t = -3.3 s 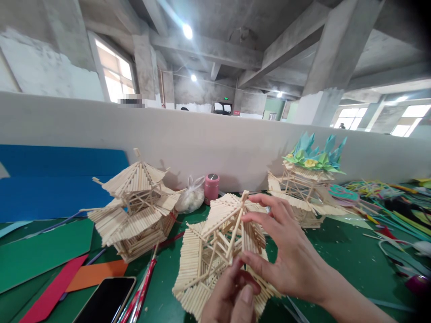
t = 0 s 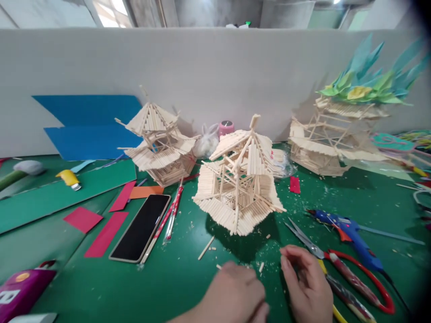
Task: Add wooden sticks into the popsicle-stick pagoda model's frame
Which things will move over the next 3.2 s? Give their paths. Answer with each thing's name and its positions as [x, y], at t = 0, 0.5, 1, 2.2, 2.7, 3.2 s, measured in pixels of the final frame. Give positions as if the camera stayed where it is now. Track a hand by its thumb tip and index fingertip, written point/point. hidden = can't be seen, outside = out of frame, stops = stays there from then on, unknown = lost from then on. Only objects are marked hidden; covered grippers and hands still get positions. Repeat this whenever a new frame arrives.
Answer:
thin wooden stick: [206, 248] [205, 244] [261, 267] hidden hidden [250, 188]
left hand: [262, 299]/[258, 312] [199, 248]/[204, 256] [263, 268]/[256, 288] unknown
right hand: [284, 262]/[285, 252] [278, 263]/[277, 253] [263, 258]/[260, 271] [281, 256]/[271, 225] [250, 228]/[253, 175] [261, 196]/[260, 181]

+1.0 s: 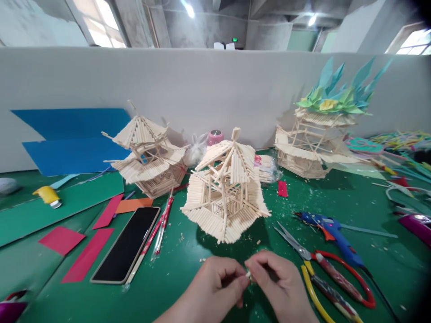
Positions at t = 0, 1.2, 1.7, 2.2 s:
thin wooden stick: [248, 275] hidden hidden [228, 198]
right hand: [250, 265]/[248, 279] [260, 261]/[250, 232] [229, 237]/[232, 186] [241, 204]/[239, 190]

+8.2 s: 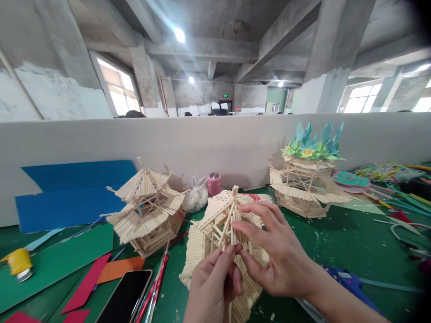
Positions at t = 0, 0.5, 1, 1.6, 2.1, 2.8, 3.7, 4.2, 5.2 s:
left hand: [238, 245]/[241, 281] [235, 243]/[237, 281] [235, 245]/[235, 277] [237, 245]/[236, 279] [238, 245]/[237, 279] [227, 242]/[239, 260] [242, 250]/[244, 269] [243, 257]/[239, 257] [237, 249]/[237, 265]

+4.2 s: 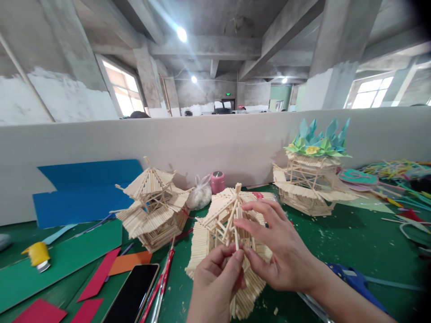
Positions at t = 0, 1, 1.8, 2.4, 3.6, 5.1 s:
thin wooden stick: [237, 241] [236, 237] [236, 236] [236, 235] [236, 235] outside
scissors with red and yellow handles: [315, 308] [315, 308] [315, 308] [315, 308] [315, 308] outside
left hand: [246, 251]/[242, 251] [241, 243]/[241, 259] [243, 243]/[240, 256] [244, 242]/[243, 254] [245, 244]/[245, 248] outside
right hand: [250, 251]/[235, 226] [250, 251]/[237, 227] [253, 249]/[236, 225] [253, 249]/[237, 225] [253, 249]/[237, 224] outside

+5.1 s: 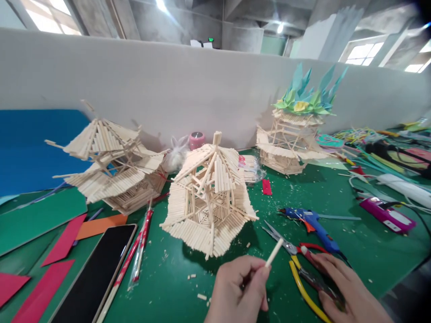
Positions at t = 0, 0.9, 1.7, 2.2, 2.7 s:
thin wooden stick: [273, 255] [272, 239] [270, 255] [258, 262] [258, 249]
scissors with red and yellow handles: [301, 260] [333, 257] [333, 259] [313, 248] [297, 271]
left hand: [266, 267]/[273, 283] [271, 251]/[276, 267] [264, 243]/[268, 256] [265, 255]/[271, 265] [255, 251]/[268, 257]
right hand: [323, 283]/[311, 255] [305, 266]/[301, 249] [287, 262]/[293, 245] [281, 264]/[281, 242] [302, 267]/[292, 253]

